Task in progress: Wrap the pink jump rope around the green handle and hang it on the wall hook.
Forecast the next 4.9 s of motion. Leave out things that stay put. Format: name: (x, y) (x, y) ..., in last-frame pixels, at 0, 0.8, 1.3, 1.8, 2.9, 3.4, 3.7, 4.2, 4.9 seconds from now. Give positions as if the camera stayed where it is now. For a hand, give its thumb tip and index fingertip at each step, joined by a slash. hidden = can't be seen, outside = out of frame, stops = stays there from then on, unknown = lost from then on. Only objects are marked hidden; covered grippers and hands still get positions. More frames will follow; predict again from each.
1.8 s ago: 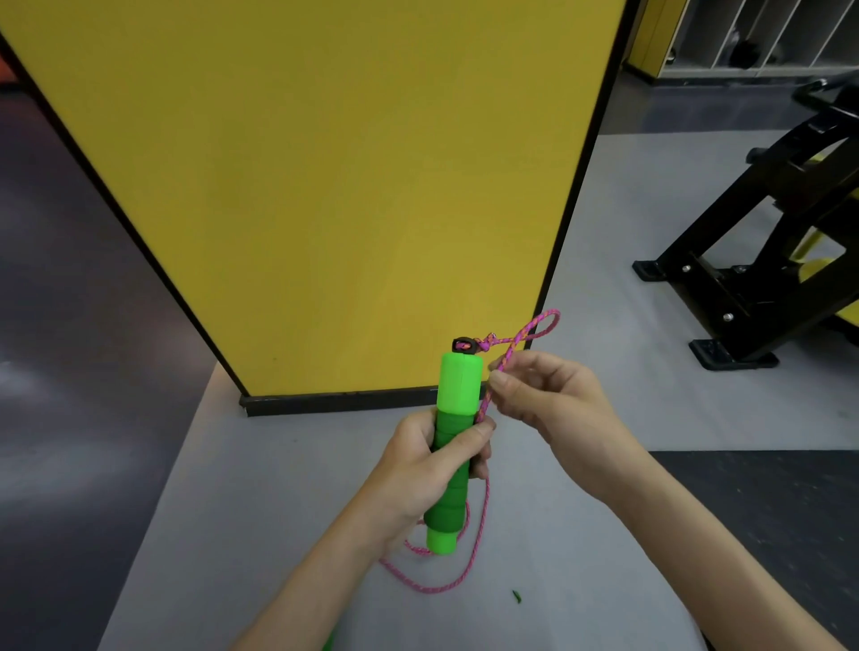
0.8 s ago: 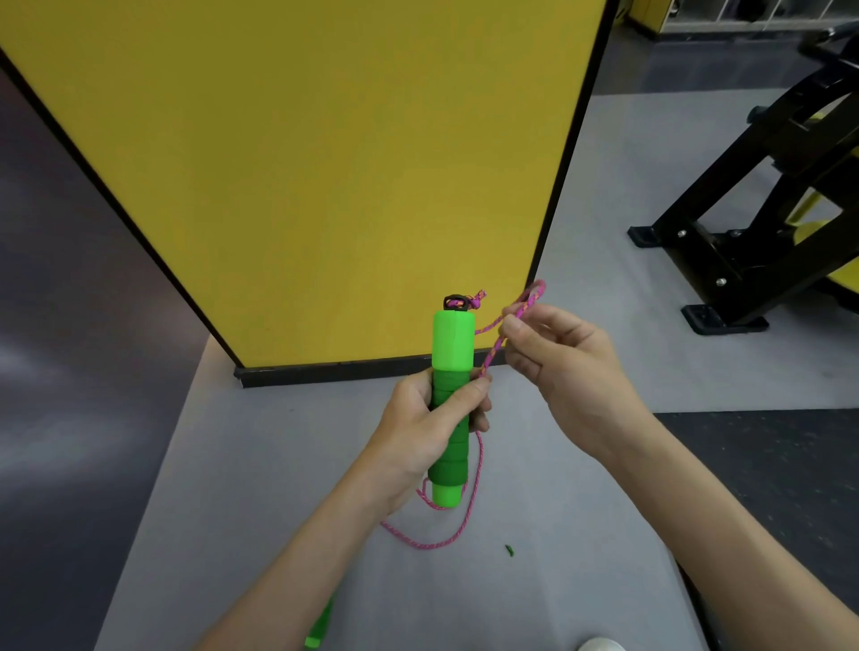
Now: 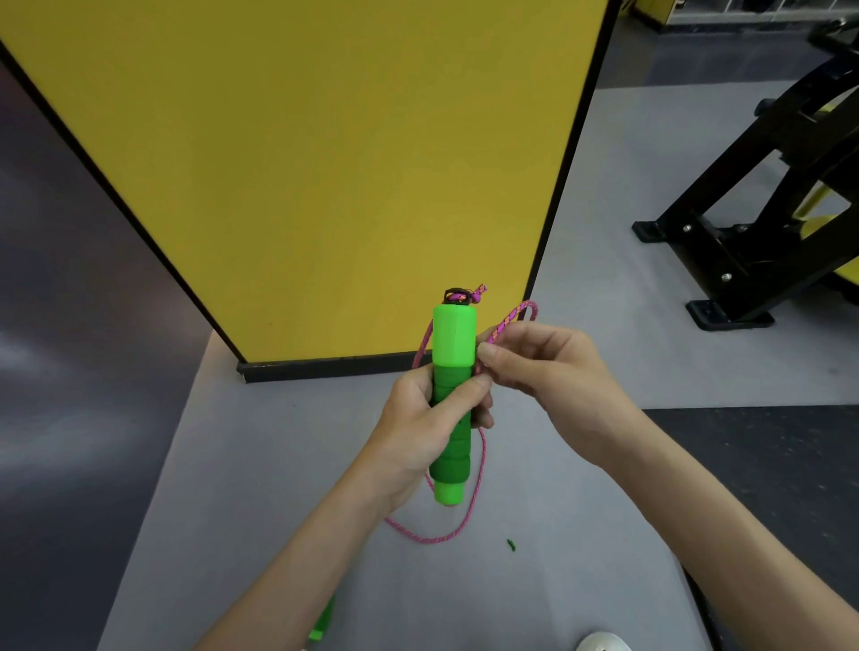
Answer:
left hand: (489, 377)/(491, 388) (490, 379)/(492, 388) (490, 383)/(491, 396) (494, 387)/(492, 403) (502, 393)/(504, 402) (498, 390)/(500, 402) (499, 391)/(499, 401) (501, 393)/(504, 404) (496, 381)/(493, 398)
right hand: (481, 353)/(476, 348) (479, 364)/(475, 352) (480, 358)/(473, 350) (485, 364)/(483, 358) (509, 322)/(501, 319) (496, 343)/(490, 332) (499, 338)/(493, 326) (501, 323)/(500, 320) (485, 365)/(480, 348)

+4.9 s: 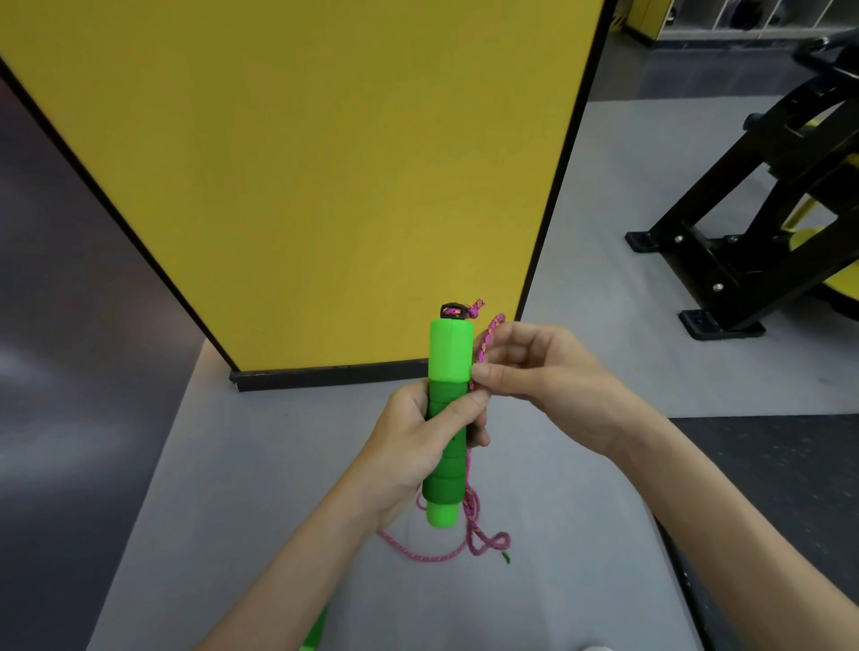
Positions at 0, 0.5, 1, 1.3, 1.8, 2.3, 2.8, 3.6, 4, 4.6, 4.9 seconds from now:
pink jump rope with green handles: (447, 416) (448, 417) (447, 417) (456, 425) (453, 427) (441, 415) (441, 434) (423, 410) (433, 413) (422, 409) (428, 415)
left hand: (488, 393)/(486, 410) (488, 394)/(486, 408) (487, 393)/(486, 413) (497, 405)/(499, 414) (497, 407)/(499, 412) (486, 409)/(484, 392) (483, 399)/(486, 415) (463, 386)/(459, 384) (468, 377)/(471, 385) (459, 381)/(454, 377) (467, 384)/(461, 388)
right hand: (477, 377)/(472, 360) (476, 367)/(474, 351) (478, 371)/(480, 354) (504, 325)/(511, 314) (490, 343)/(493, 331) (465, 373)/(458, 387) (479, 362)/(488, 346) (495, 373)/(474, 349) (484, 370)/(463, 372) (528, 351)/(494, 347) (464, 368)/(452, 361)

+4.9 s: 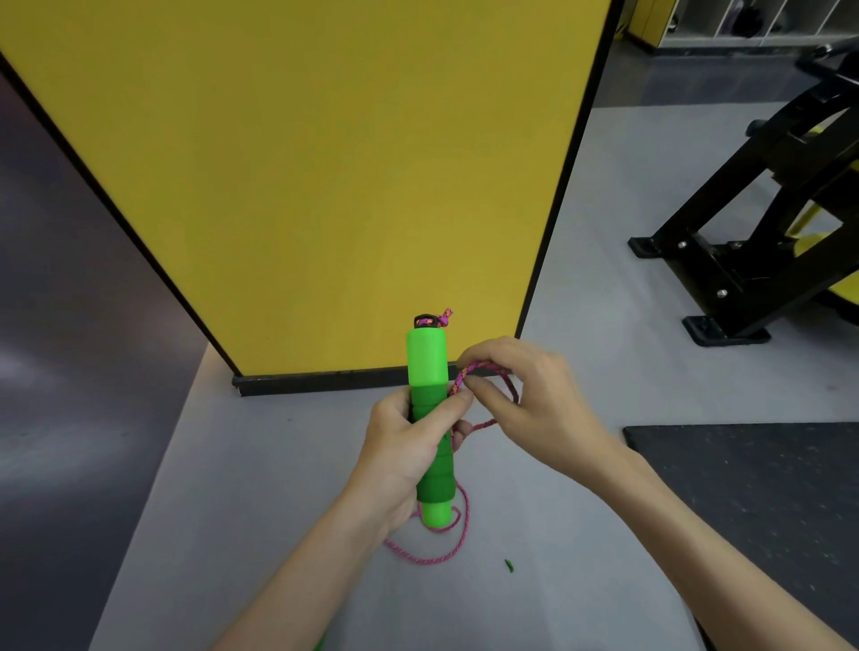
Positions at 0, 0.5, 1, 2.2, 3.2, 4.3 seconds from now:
pink jump rope with green handles: (432, 423) (449, 435) (446, 437) (444, 437) (451, 441) (452, 441)
left hand: (472, 391)/(465, 396) (490, 407)/(490, 426) (491, 409)/(497, 424) (485, 412)/(495, 424) (496, 418)/(499, 428) (500, 419)/(500, 429)
right hand: (468, 375)/(457, 367) (510, 343)/(489, 334) (502, 343)/(497, 351) (520, 338)/(507, 327) (525, 335)/(508, 332) (553, 323)/(533, 326)

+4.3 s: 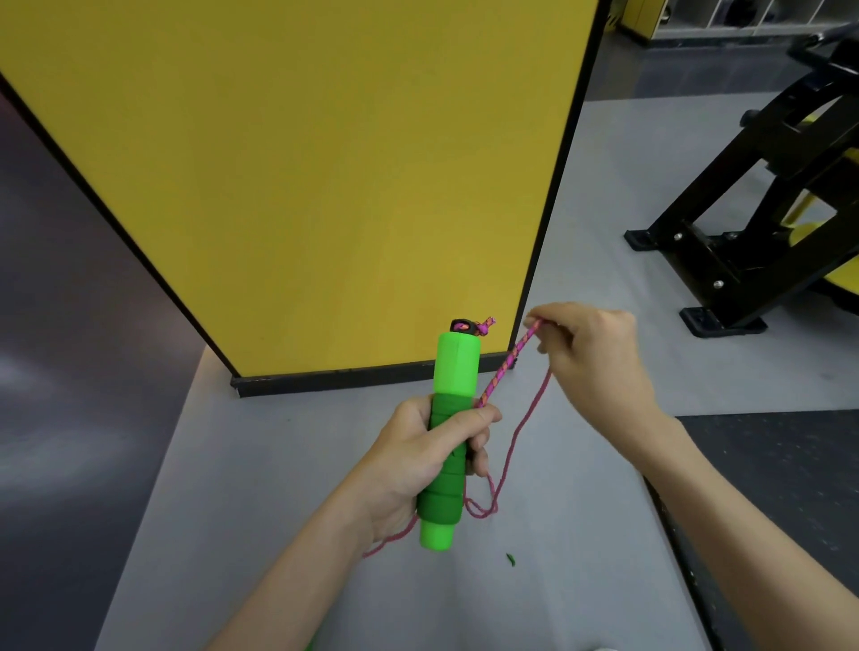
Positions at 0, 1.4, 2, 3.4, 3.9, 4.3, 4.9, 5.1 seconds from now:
pink jump rope with green handles: (450, 436) (442, 434) (447, 439) (434, 439) (432, 444) (435, 441) (433, 441) (468, 462)
left hand: (497, 414)/(497, 424) (483, 413)/(490, 423) (492, 416)/(495, 427) (473, 416)/(480, 427) (478, 428)/(477, 430) (472, 423)/(480, 430) (476, 437)/(478, 413) (495, 456)/(494, 433)
right hand: (549, 317)/(529, 320) (488, 361)/(477, 367) (516, 340)/(497, 346) (479, 370)/(464, 367) (481, 364)/(461, 354) (495, 347)/(480, 339) (496, 331)/(478, 333) (497, 319)/(487, 317)

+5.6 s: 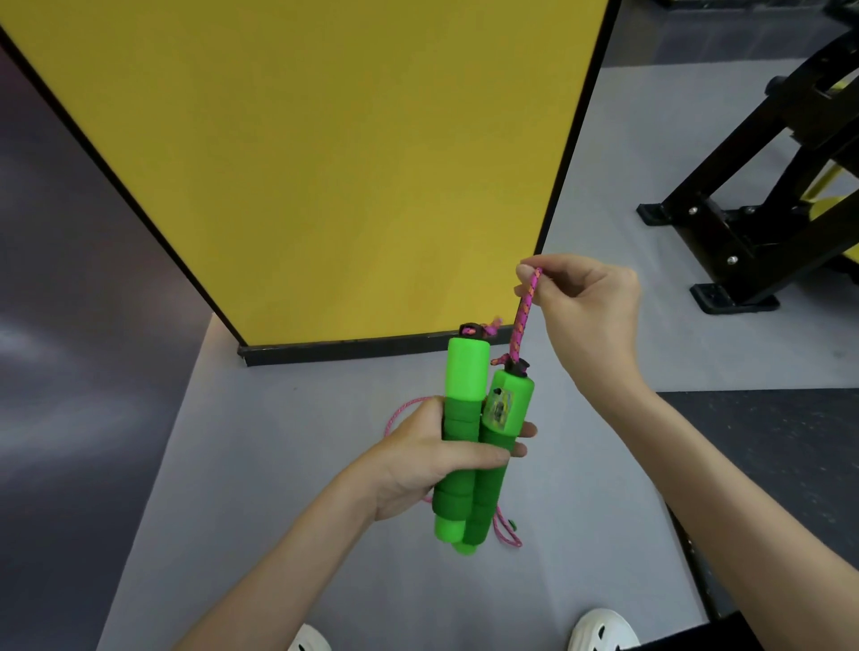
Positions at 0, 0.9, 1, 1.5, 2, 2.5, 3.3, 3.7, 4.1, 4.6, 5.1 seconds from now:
pink jump rope with green handles: (479, 439) (457, 414) (457, 414) (460, 420) (463, 400) (423, 368) (399, 365) (397, 362) (406, 381) (437, 412) (464, 431)
left hand: (509, 458)/(522, 418) (500, 409)/(497, 399) (490, 407)/(499, 394) (496, 422)/(499, 401) (494, 419)/(491, 410) (447, 382)/(458, 364) (407, 379)/(392, 378) (402, 376)/(384, 374) (409, 388)/(388, 379) (434, 418)/(427, 391) (462, 459)/(453, 442)
right hand: (525, 264)/(521, 261) (467, 323)/(452, 325) (475, 343)/(447, 319) (448, 344)/(440, 337) (456, 306)/(456, 325) (479, 316)/(475, 368) (472, 361)/(508, 374) (480, 349)/(502, 369) (452, 351)/(497, 374) (454, 343)/(510, 376) (465, 351)/(483, 380)

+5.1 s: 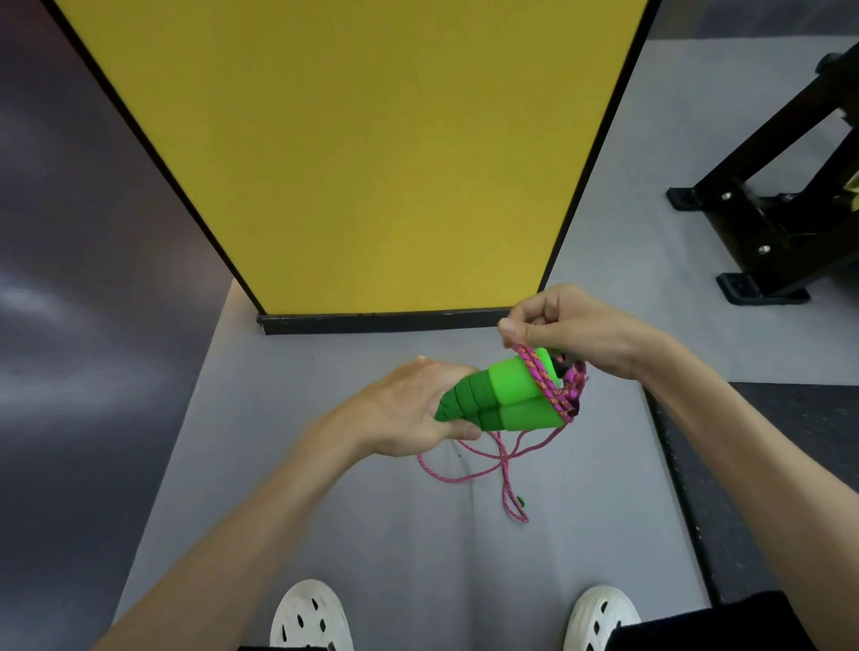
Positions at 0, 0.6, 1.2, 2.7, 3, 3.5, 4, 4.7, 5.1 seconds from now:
pink jump rope with green handles: (489, 401) (478, 352) (474, 340) (432, 318) (458, 347) (494, 387) (509, 434) (493, 357) (464, 323)
left hand: (485, 429)/(478, 411) (500, 378)/(502, 358) (498, 360)/(499, 344) (430, 334)/(407, 317) (444, 356)/(439, 338) (459, 388)/(466, 376) (500, 452)/(494, 423) (499, 392)/(496, 371) (484, 347)/(490, 330)
right hand: (494, 322)/(510, 352) (499, 310)/(498, 326) (504, 295)/(493, 316) (473, 277)/(492, 329) (483, 288)/(503, 340) (485, 328)/(551, 335) (497, 411)/(547, 390) (503, 344)/(512, 346) (499, 289)/(534, 307)

